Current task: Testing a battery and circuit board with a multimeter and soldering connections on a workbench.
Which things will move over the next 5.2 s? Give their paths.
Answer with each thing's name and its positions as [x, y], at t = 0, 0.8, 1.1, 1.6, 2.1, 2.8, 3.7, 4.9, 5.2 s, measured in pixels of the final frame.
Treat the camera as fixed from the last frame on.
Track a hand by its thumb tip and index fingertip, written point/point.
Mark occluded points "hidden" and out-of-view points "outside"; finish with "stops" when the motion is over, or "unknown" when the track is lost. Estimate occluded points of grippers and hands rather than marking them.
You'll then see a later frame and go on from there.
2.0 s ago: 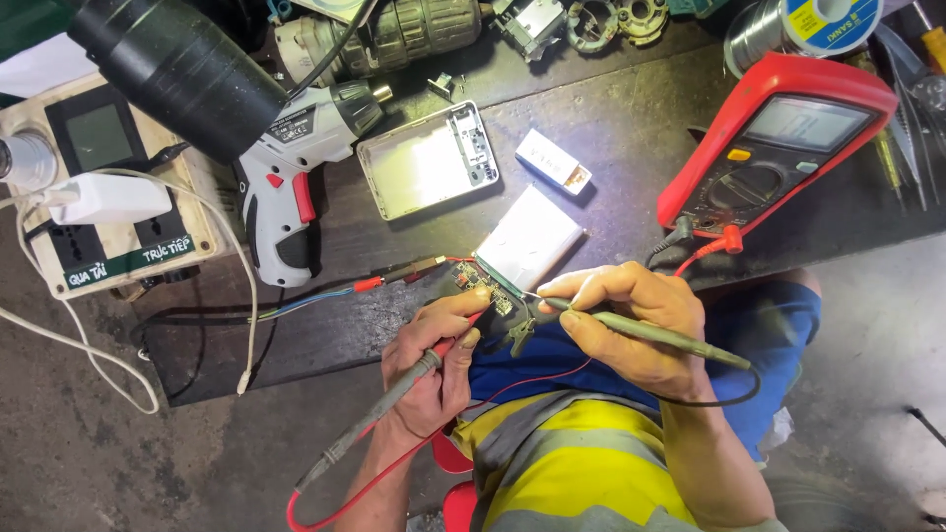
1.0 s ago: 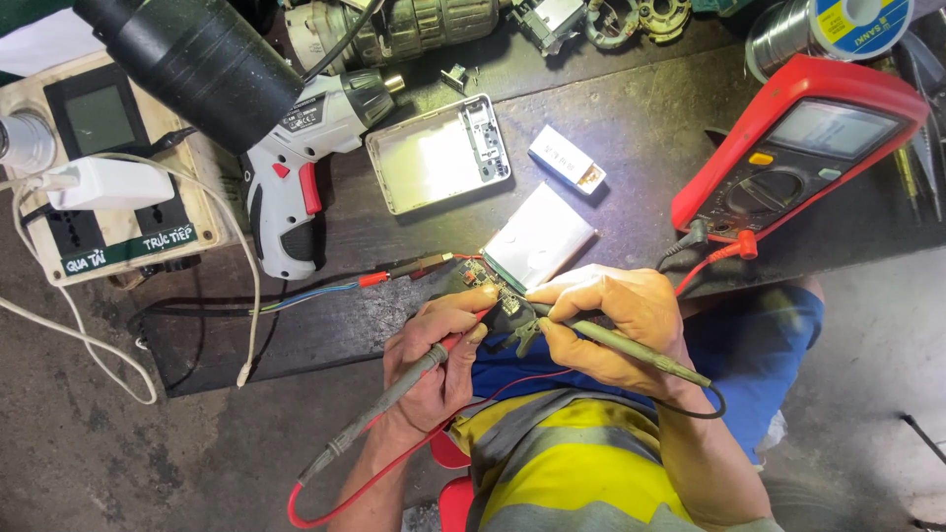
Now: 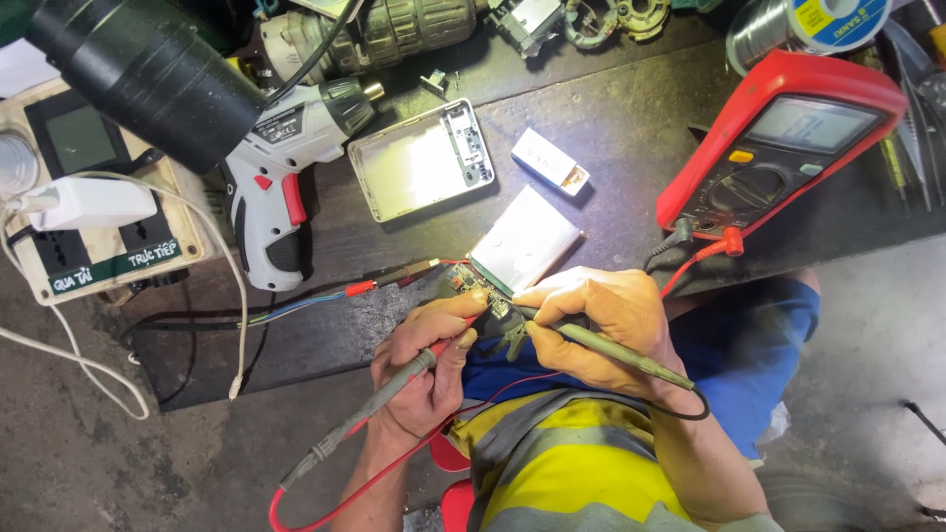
red-tipped multimeter probe: [387, 393] [395, 376] [392, 378] [384, 389] [388, 391] [395, 393] [408, 382] [400, 401] [403, 398]

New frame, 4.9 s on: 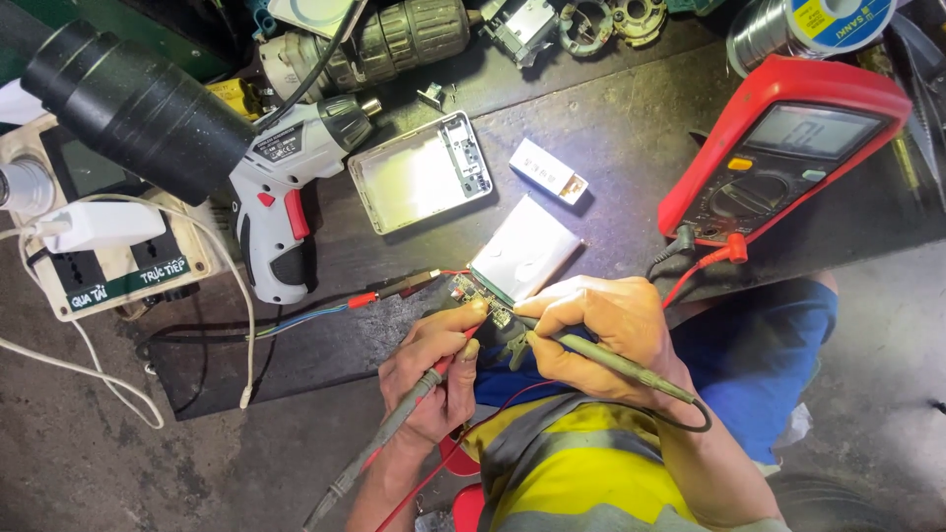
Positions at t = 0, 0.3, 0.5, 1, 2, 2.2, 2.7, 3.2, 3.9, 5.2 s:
red-tipped multimeter probe: [401, 414] [403, 411] [405, 410] [405, 410] [417, 398] [420, 400] [411, 412] [415, 409] [417, 402] [413, 410]

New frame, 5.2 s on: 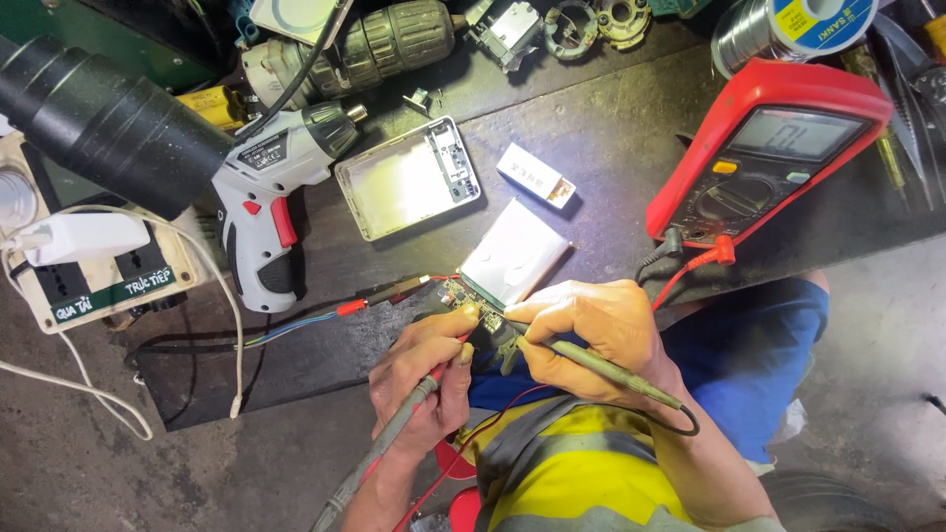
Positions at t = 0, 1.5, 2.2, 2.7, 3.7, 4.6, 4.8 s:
red-tipped multimeter probe: [401, 418] [385, 410] [384, 411] [383, 407] [378, 411] [383, 417] [387, 416]

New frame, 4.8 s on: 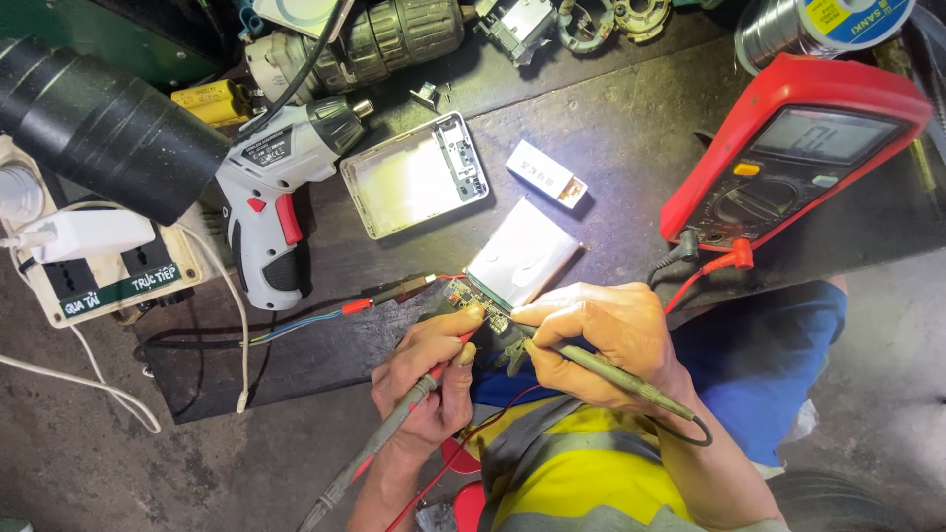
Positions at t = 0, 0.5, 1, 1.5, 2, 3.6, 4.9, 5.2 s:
red digital multimeter: [789, 155] [789, 155] [789, 155] [789, 155] [789, 155] [789, 155] [809, 155] [849, 164]
red-tipped multimeter probe: [393, 418] [405, 416] [414, 412] [414, 414] [393, 417] outside hidden hidden
black multimeter probe: [609, 372] [624, 366] [655, 364] [651, 367] [620, 360] outside [934, 188] outside
left hand: [463, 358]/[455, 346] [472, 356]/[460, 344] [480, 354]/[462, 345] [482, 351]/[467, 343] [469, 354]/[456, 345] [882, 416]/[935, 384] [805, 209]/[800, 207] [832, 225]/[815, 222]
right hand: [530, 332]/[543, 339] [535, 329]/[548, 337] [537, 337]/[548, 339] [539, 341]/[550, 343] [538, 328]/[550, 335] [903, 321]/[923, 259] [875, 170]/[907, 94] [903, 210]/outside

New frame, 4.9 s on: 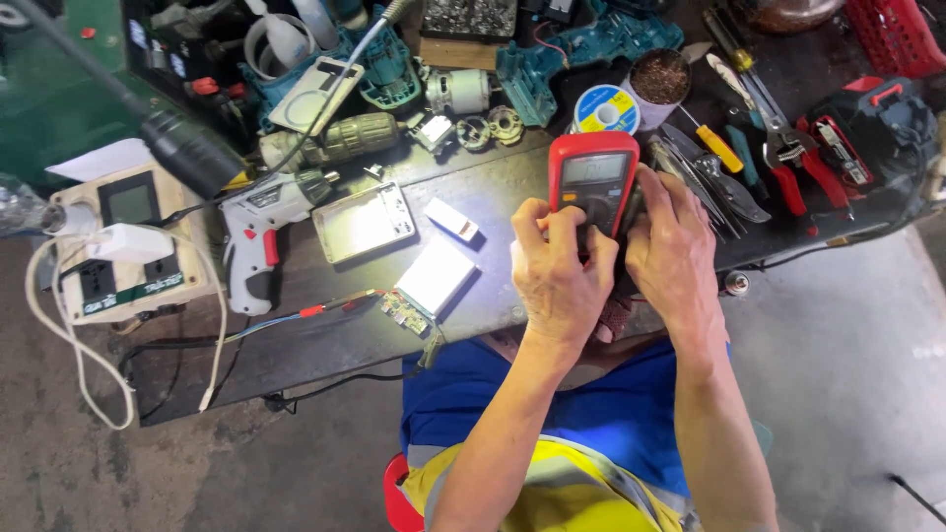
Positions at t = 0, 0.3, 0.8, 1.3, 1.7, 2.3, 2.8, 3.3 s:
red digital multimeter: [591, 201] [597, 199] [589, 208] [643, 174] stops
black multimeter probe: [630, 207] [632, 214] [613, 217] [613, 217] [613, 217] [613, 217] hidden hidden
left hand: [588, 229]/[578, 225] [596, 234]/[582, 230] [529, 452]/[511, 436] [382, 397]/[378, 394] [351, 368]/[343, 366] [325, 355]/[322, 356] [329, 353]/[326, 350] [340, 357]/[337, 356]
right hand: [647, 216]/[642, 170] [649, 232]/[657, 202] [537, 293]/[529, 272] [581, 226]/[611, 195] [616, 237]/[628, 240] [532, 260]/[532, 258] [539, 262]/[539, 254] [540, 260]/[547, 250]

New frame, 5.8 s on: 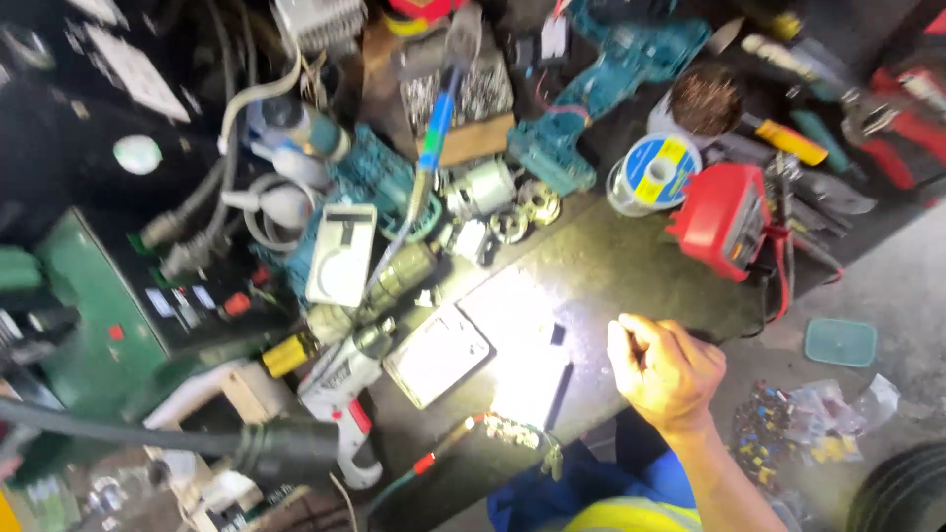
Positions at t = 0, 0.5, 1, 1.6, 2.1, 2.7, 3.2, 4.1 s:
right hand: [620, 320]/[625, 322] [615, 322]/[618, 325] [614, 322]/[623, 319] [625, 312]/[633, 309] [626, 313]/[634, 309] [623, 488]/[615, 497] outside outside

